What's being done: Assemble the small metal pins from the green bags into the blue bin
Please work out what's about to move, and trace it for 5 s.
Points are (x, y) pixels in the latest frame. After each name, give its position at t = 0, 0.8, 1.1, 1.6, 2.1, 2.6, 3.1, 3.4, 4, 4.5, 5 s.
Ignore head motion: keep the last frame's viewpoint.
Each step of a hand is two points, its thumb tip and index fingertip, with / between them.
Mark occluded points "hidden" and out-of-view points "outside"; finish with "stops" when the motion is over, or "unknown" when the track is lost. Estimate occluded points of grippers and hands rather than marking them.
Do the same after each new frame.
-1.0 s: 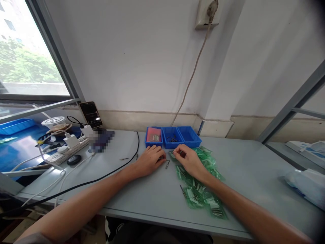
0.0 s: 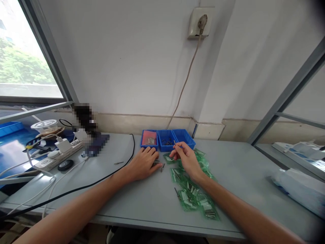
small metal pin: hidden hidden hidden hidden hidden hidden hidden hidden hidden (162, 162) (166, 156)
right hand: (175, 144)/(175, 149) (174, 146)/(172, 146) (174, 146)/(173, 146) (170, 150)/(171, 150) (172, 148)/(170, 149) (173, 146)/(176, 147) (173, 145)/(172, 149) (170, 148)/(173, 150) (172, 144)/(172, 149) (165, 163)/(164, 164) (170, 154)/(173, 161)

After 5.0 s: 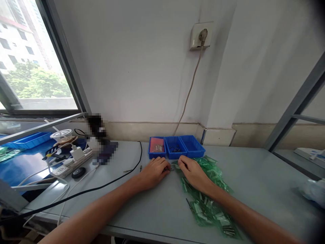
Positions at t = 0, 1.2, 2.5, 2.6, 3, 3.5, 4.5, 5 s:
small metal pin: (175, 163) (173, 158) (181, 154) (182, 154) (181, 151) (180, 152) (182, 152) (177, 156)
right hand: (179, 161)/(183, 169) (176, 160)/(180, 163) (182, 152)/(185, 162) (182, 152)/(186, 162) (183, 152)/(185, 158) (180, 153)/(183, 158) (184, 149)/(186, 161) (179, 153)/(178, 159)

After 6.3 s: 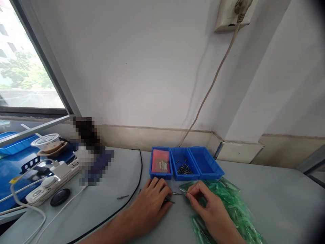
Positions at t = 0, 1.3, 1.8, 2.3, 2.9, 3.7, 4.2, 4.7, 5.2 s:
small metal pin: (184, 192) (194, 184) (193, 186) (193, 185) (192, 181) (188, 179) (191, 177) (191, 178) hidden
right hand: (189, 192)/(192, 198) (197, 187)/(193, 187) (196, 188)/(192, 189) (195, 187)/(193, 188) (194, 184)/(192, 186) (190, 184)/(191, 186) (195, 179)/(200, 194) (194, 175)/(192, 184) (182, 197)/(180, 202)

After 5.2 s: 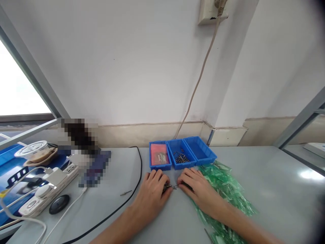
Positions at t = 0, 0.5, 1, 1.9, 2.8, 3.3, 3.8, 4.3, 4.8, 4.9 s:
small metal pin: (176, 186) (180, 178) (187, 172) (188, 168) (190, 162) (190, 163) (188, 164) (191, 166) stops
right hand: (182, 183)/(180, 188) (184, 176)/(183, 183) (189, 170)/(187, 175) (190, 167)/(188, 169) (191, 163)/(189, 167) (190, 163)/(192, 170) (191, 163)/(187, 170) (193, 167)/(190, 172) stops

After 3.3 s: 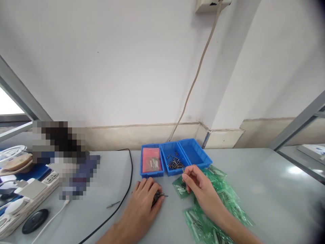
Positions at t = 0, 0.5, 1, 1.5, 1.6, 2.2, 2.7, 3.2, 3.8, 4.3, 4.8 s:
small metal pin: (183, 171) (181, 172) (184, 174) (184, 172) (184, 174) (184, 172) (185, 167) (186, 167) (187, 167) (187, 163) hidden
left hand: (160, 195)/(160, 196) (160, 193)/(160, 195) (160, 195)/(160, 194) (160, 196)/(159, 193) (161, 196)/(159, 194) (162, 196)/(158, 193) (163, 197)/(157, 192) (163, 197)/(158, 194) (162, 196)/(158, 195) (167, 194)/(164, 194) (170, 194)/(166, 194)
right hand: (183, 172)/(186, 179) (184, 173)/(180, 179) (186, 177)/(184, 180) (186, 175)/(183, 180) (185, 175)/(181, 182) (186, 172)/(192, 188) (186, 171)/(189, 180) (188, 170)/(187, 180) (187, 170)/(188, 179) (190, 164)/(187, 172) (179, 198)/(180, 202)

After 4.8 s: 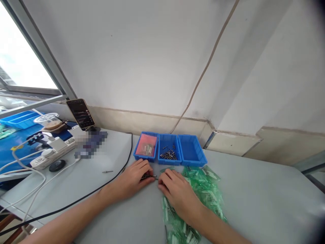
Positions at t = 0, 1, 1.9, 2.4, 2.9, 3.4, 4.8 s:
small metal pin: (157, 179) (160, 173) (168, 163) (170, 160) (174, 159) stops
right hand: (162, 183)/(161, 187) (168, 173)/(164, 177) (172, 165)/(168, 165) (174, 163)/(169, 164) (178, 161)/(172, 162) (179, 160)/(173, 162) (175, 159)/(177, 161)

